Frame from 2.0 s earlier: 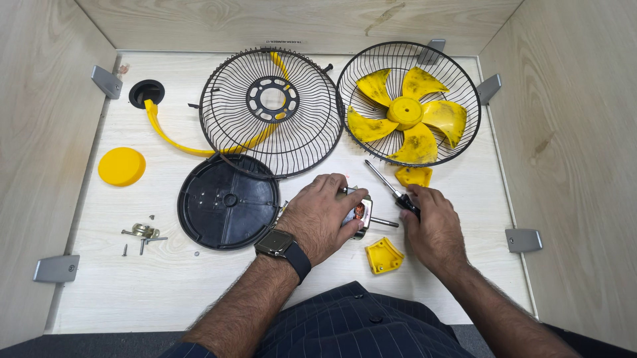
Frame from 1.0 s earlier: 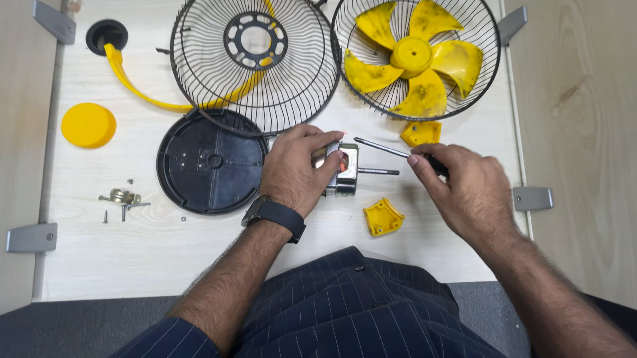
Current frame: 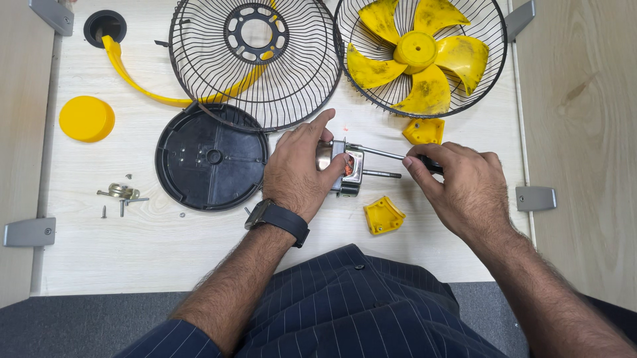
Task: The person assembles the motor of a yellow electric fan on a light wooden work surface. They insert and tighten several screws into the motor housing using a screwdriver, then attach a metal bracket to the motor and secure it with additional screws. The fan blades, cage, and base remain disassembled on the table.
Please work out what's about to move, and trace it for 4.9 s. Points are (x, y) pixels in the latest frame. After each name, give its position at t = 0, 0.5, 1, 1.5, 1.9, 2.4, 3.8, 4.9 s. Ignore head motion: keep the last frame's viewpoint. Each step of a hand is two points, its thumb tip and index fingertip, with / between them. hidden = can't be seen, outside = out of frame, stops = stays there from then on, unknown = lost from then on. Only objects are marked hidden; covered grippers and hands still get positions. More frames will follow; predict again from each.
left hand: (345, 160)/(330, 114) (344, 161)/(334, 126) (319, 141)/(324, 134) (321, 145)/(323, 145) (322, 146)/(325, 143) (326, 146)/(327, 145) (316, 145)/(327, 140) (323, 141)/(335, 143)
right hand: (408, 168)/(419, 165) (405, 167)/(419, 159) (428, 171)/(430, 144) (433, 169)/(435, 149) (428, 171)/(432, 151) (428, 170)/(432, 149) (425, 173)/(430, 153) (428, 173)/(444, 165)

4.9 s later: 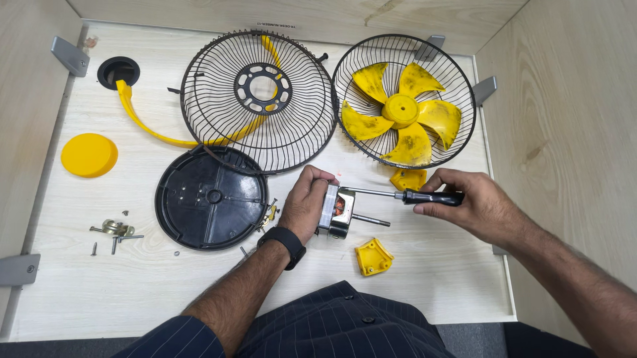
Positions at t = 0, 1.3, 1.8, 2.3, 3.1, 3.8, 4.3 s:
right hand: (416, 211)/(429, 204) (422, 209)/(428, 212) (423, 211)/(439, 214) stops

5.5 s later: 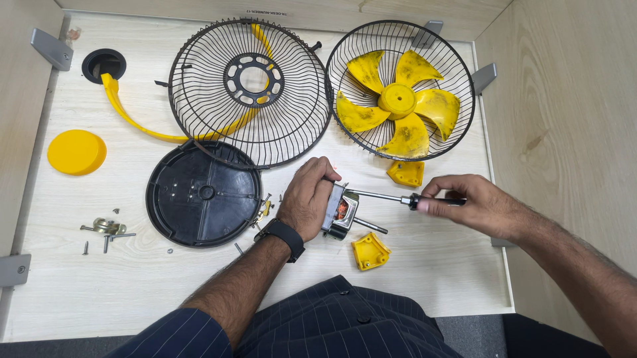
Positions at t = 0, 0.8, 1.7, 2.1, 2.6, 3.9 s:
black-handled screwdriver: (407, 200) (408, 198) (373, 188) (371, 183) stops
metal fan motor: (336, 210) (338, 211) (307, 196) (305, 198) (304, 198) (306, 190)
left hand: (324, 179)/(333, 181) (324, 180)/(333, 183) (290, 168)/(299, 167) (286, 167)/(297, 169) (286, 168)/(297, 170) (335, 216)/(292, 158)
right hand: (419, 203)/(428, 210) (422, 211)/(438, 209) (386, 207)/(390, 187) (385, 208)/(390, 178) (391, 200)/(393, 179) (386, 198)/(397, 186)

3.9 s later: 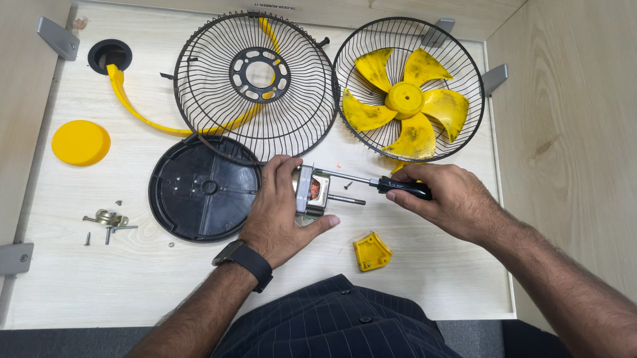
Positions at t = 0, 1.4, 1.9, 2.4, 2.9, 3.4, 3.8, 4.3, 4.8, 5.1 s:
black-handled screwdriver: (374, 183) (369, 186) (365, 190) (362, 198) stops
left hand: (337, 217)/(295, 157) (314, 214)/(295, 159) (308, 213)/(295, 153) stops
right hand: (390, 201)/(402, 188) (386, 198)/(395, 198) (386, 209)/(393, 198) (379, 220)/(385, 206) (391, 201)/(384, 211) (387, 210)/(389, 208) (379, 228)/(389, 213) (380, 204)/(383, 219) (384, 207)/(391, 221) (375, 214)/(394, 208)

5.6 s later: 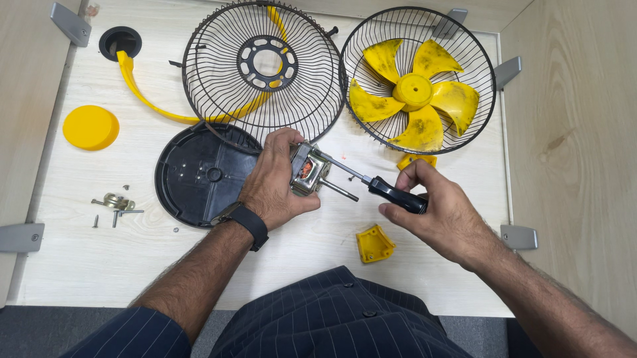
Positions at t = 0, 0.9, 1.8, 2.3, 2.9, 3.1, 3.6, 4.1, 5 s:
black-handled screwdriver: (369, 182) (371, 179) (371, 173) (376, 168) (373, 176) (374, 176) (372, 179) (369, 184) (366, 188)
right hand: (380, 207)/(398, 193) (389, 191)/(403, 196) (390, 189)/(401, 181) (394, 189)/(413, 171) (391, 197)/(405, 186) (395, 193)/(410, 198) (390, 202)/(405, 194) (379, 213)/(395, 186) (380, 204)/(392, 214)

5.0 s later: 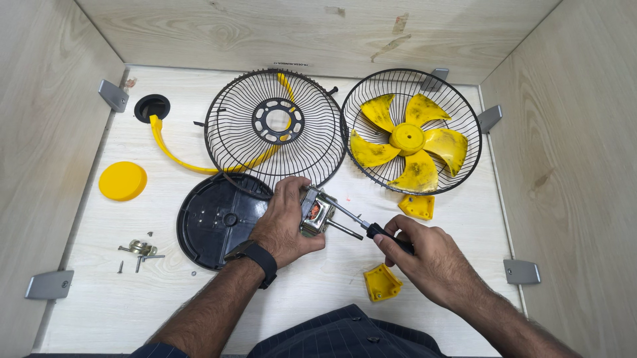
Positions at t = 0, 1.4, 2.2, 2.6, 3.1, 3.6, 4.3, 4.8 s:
black-handled screwdriver: (367, 227) (375, 219) (351, 226) (344, 232) (347, 231) (352, 226) (356, 225) (365, 206)
metal fan motor: (314, 211) (320, 207) (304, 211) (300, 213) stops
left hand: (321, 240)/(305, 182) (336, 195)/(314, 182) (298, 193)/(293, 184) (288, 195)/(286, 186) (291, 195)/(291, 187) (296, 197)/(293, 187) (291, 194)/(297, 189) (292, 193)/(291, 188)
right hand: (381, 241)/(394, 250) (387, 242)/(404, 236) (372, 259)/(376, 225) (362, 262)/(365, 233) (363, 262)/(366, 233) (370, 235)/(372, 237) (369, 247)/(383, 238) (385, 221)/(388, 208)

